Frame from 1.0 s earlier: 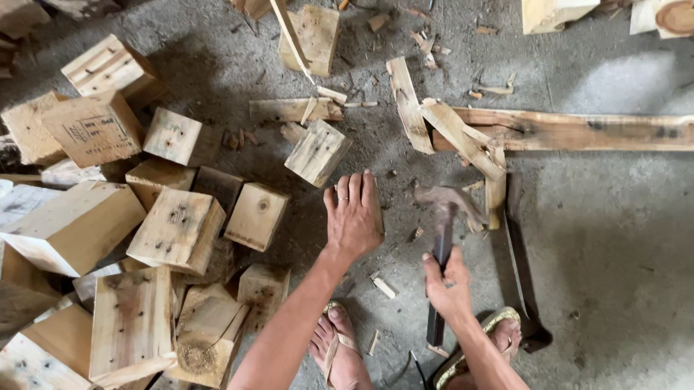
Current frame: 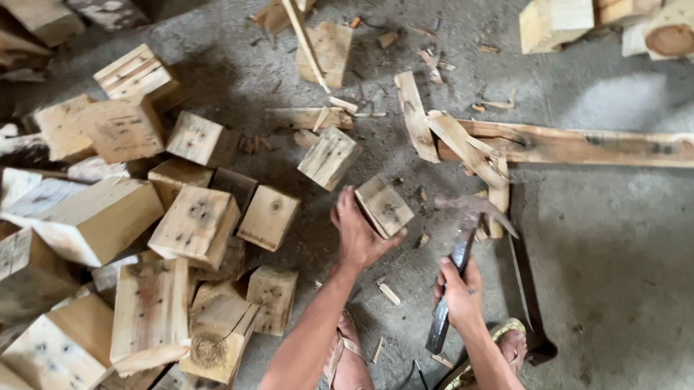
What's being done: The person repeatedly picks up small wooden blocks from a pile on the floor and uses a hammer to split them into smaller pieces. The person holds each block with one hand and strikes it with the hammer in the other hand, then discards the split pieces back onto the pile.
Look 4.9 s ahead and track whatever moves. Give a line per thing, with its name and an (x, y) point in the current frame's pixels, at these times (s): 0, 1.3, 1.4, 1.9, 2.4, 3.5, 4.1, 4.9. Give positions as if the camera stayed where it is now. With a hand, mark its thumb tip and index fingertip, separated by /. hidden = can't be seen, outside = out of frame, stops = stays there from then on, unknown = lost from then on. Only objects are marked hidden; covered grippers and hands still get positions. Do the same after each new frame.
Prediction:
claw hammer: (462, 251) (475, 249) (477, 247) (434, 232) (444, 230) (456, 241) (510, 241) (429, 247)
small wooden block with nails: (383, 206) (398, 208) (397, 204) (393, 204) (399, 211) (395, 202) stops
left hand: (406, 233)/(351, 183) (414, 234)/(373, 184) (413, 232)/(373, 183) (410, 231)/(378, 180) (419, 241)/(377, 181) (404, 233)/(370, 190) stops
right hand: (444, 260)/(448, 262) (445, 260)/(446, 257) (443, 256)/(445, 255) (428, 248)/(432, 250) (434, 248)/(436, 252) (446, 263)/(454, 261) (476, 260)/(481, 257) (420, 265)/(429, 264)

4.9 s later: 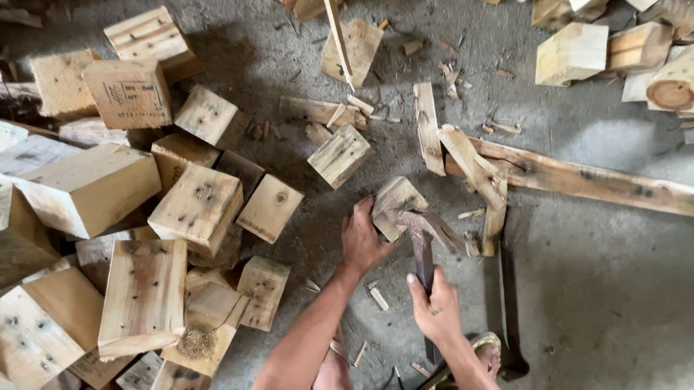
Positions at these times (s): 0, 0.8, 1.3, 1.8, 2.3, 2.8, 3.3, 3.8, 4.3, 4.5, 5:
claw hammer: (423, 258) (579, 322) (544, 279) (469, 263) (477, 244) (463, 221) (459, 233) (449, 235) (492, 269) (441, 275) (419, 254)
small wooden block with nails: (397, 206) (399, 207) (401, 205) (386, 203) (377, 203) (373, 205) (373, 206) (375, 206) (386, 213) stops
left hand: (401, 238)/(371, 191) (400, 239)/(372, 194) (403, 235)/(373, 191) (380, 230)/(372, 197) (371, 216)/(379, 162) (373, 242)/(370, 171) (370, 243)/(371, 175) (373, 244)/(371, 176) (399, 248)/(357, 182) (397, 249)/(362, 183) (403, 245)/(364, 182)
right hand: (412, 275)/(420, 275) (498, 299)/(500, 295) (485, 281)/(499, 284) (455, 278)/(458, 285) (464, 260)/(464, 258) (455, 232)/(458, 224) (450, 243)/(453, 244) (439, 247)/(444, 250) (464, 279)/(468, 272) (422, 276)/(430, 270) (412, 267)/(416, 268)

